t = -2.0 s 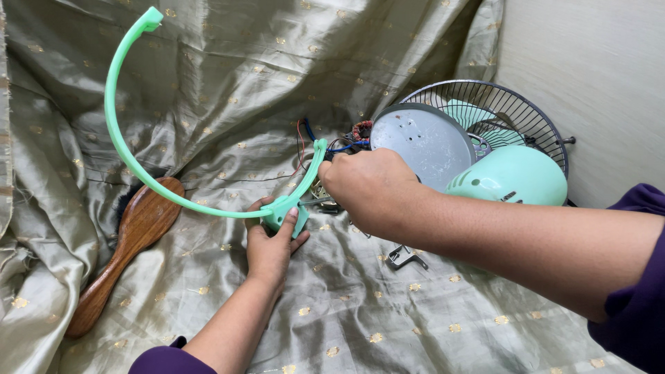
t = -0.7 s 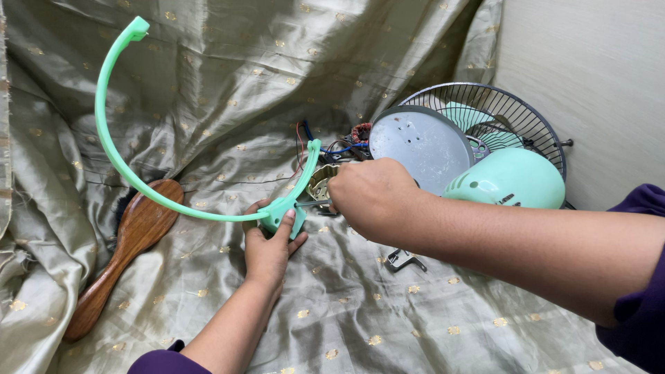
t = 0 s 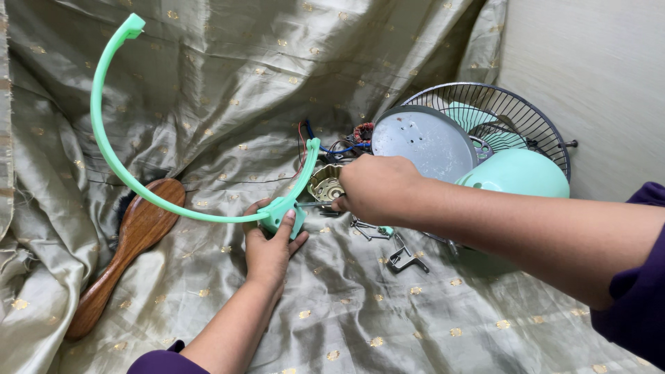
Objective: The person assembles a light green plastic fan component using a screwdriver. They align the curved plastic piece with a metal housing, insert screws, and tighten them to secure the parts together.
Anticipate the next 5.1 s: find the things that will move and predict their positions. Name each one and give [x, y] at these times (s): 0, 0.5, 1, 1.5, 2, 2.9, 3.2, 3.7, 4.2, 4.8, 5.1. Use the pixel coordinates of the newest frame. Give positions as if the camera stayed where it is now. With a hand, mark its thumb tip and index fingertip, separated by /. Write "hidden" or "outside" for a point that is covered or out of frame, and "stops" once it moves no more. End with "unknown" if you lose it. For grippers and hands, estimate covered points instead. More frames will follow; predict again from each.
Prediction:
black-handled screwdriver: [330, 204] [331, 203] [342, 207] [378, 222] [352, 212] [351, 209] [348, 212] [332, 203] [370, 194] [366, 208] [366, 212]
right hand: [337, 210]/[360, 198] [361, 197]/[347, 183] [342, 214]/[367, 214] [348, 236]/[358, 219] [354, 215]/[360, 202] [373, 218]/[354, 196] [393, 228]/[359, 201] [371, 214]/[352, 212] [352, 182]/[357, 191] [380, 223]/[361, 206] [378, 226]/[356, 205]

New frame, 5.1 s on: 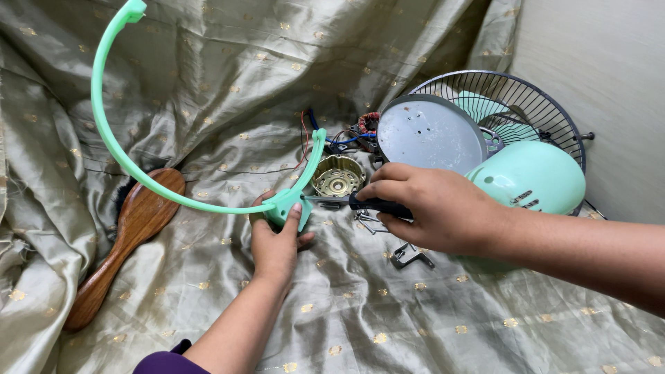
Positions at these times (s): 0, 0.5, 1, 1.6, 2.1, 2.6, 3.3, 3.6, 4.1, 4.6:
light green curved plastic bracket: [276, 206] [276, 201] [233, 199] [252, 200] [251, 199] [256, 196] [282, 192] stops
black-handled screwdriver: [373, 205] [388, 196] [362, 219] [350, 240] stops
long silver screw: hidden hidden [274, 234] hidden hidden [284, 222] [290, 189] [286, 192] hidden hidden
left hand: [297, 206]/[273, 192] [290, 199]/[270, 192] [249, 195]/[230, 192] [261, 207]/[243, 187] [266, 208]/[243, 200] [262, 201]/[242, 191] [301, 206]/[282, 192] [299, 208]/[279, 194] [291, 206]/[276, 190] [294, 211]/[277, 190]
right hand: [385, 219]/[363, 198] [387, 212]/[373, 199] [379, 262]/[354, 238] [313, 243]/[289, 226] [296, 249]/[282, 244] [294, 237]/[290, 226] [302, 187]/[290, 182] [294, 189]/[286, 187] [291, 202]/[285, 193] [286, 197]/[296, 193]

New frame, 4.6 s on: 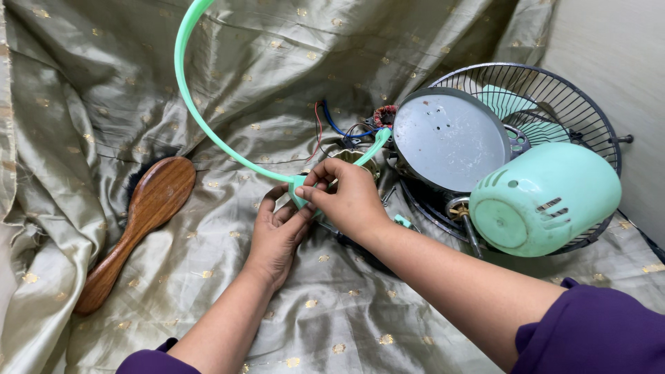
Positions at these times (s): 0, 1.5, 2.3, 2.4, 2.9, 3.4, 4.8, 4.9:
light green curved plastic bracket: [297, 186] [302, 191] [303, 192] [302, 193] [302, 190] [285, 188] [241, 213] [242, 213]
left hand: [309, 207]/[292, 185] [310, 210]/[294, 188] [301, 207]/[293, 191] [300, 206]/[293, 190] [305, 205]/[288, 186] [271, 195]/[283, 189] [255, 208]/[265, 216] [258, 208]/[267, 216]
right hand: [301, 193]/[311, 189] [308, 204]/[312, 189] [308, 205]/[313, 188] [308, 204]/[313, 188] [320, 195]/[324, 171] [390, 205]/[378, 201] [267, 201]/[269, 185] [272, 202]/[269, 188]

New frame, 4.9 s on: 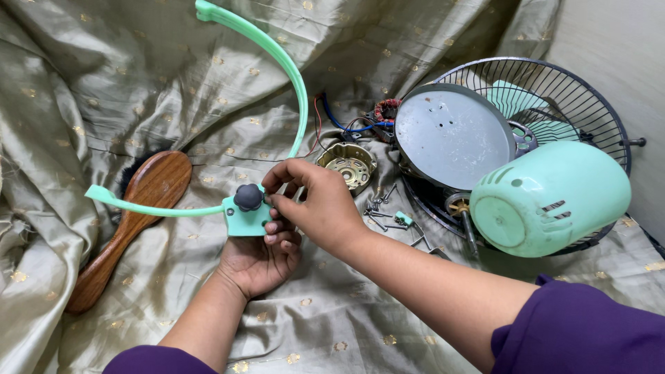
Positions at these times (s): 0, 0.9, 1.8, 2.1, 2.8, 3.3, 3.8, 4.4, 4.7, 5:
light green curved plastic bracket: [243, 211] [245, 212] [251, 204] [263, 198] [292, 202] [295, 198] [286, 195] [294, 199] stops
black-handled screwdriver: [381, 257] [381, 257] [381, 257] [377, 257] [372, 257] [363, 255] [371, 198] [323, 150] [308, 160] [290, 166]
left hand: [260, 206]/[269, 214] [265, 206]/[274, 212] [260, 208]/[278, 203] [238, 205]/[290, 201] [276, 205]/[299, 201] [293, 212]/[300, 212] [286, 204]/[289, 207] [304, 212]/[302, 212] stops
right hand: [274, 201]/[271, 186] [279, 203]/[268, 186] [292, 221]/[285, 200] [315, 224]/[293, 196] [359, 237]/[343, 207] [362, 254]/[357, 233] [364, 197]/[362, 169] [319, 126]/[336, 48] [309, 136]/[320, 62] [293, 138]/[295, 57]

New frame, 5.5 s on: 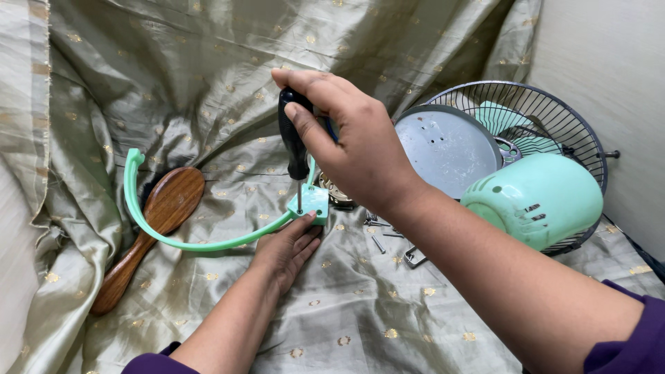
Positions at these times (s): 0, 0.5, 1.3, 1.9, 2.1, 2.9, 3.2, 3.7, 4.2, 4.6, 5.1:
black-handled screwdriver: [296, 143] [299, 144] [283, 134] [267, 141] [263, 141] [304, 146] [306, 141] [276, 133] [263, 138] [260, 140] [269, 146]
right hand: [289, 112]/[279, 76] [293, 102]/[307, 98] [273, 94]/[282, 71] [263, 114]/[275, 101] [261, 101]/[269, 87] [283, 125]/[295, 104] [300, 119]/[283, 88] [263, 117]/[264, 96] [260, 109]/[259, 99] [261, 114]/[265, 98] [254, 123]/[277, 115]

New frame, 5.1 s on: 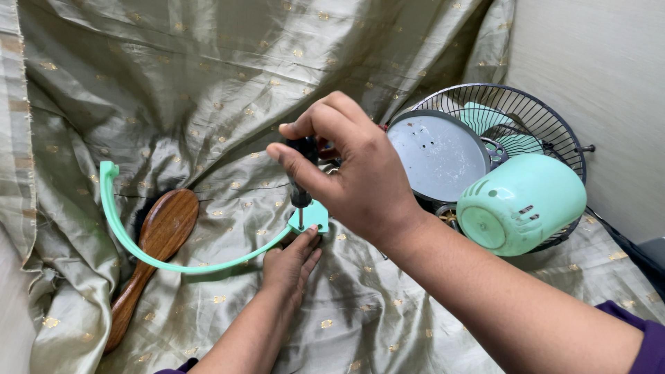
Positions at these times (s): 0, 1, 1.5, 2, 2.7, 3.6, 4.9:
black-handled screwdriver: [300, 179] [299, 184] [292, 184] [283, 179] [266, 175] [290, 180] [294, 184]
right hand: [273, 151]/[293, 141] [259, 166]/[281, 151] [254, 162]/[273, 150] [263, 153]/[255, 124] [245, 163]/[238, 137] [258, 164]/[266, 144] [260, 172]/[276, 148]

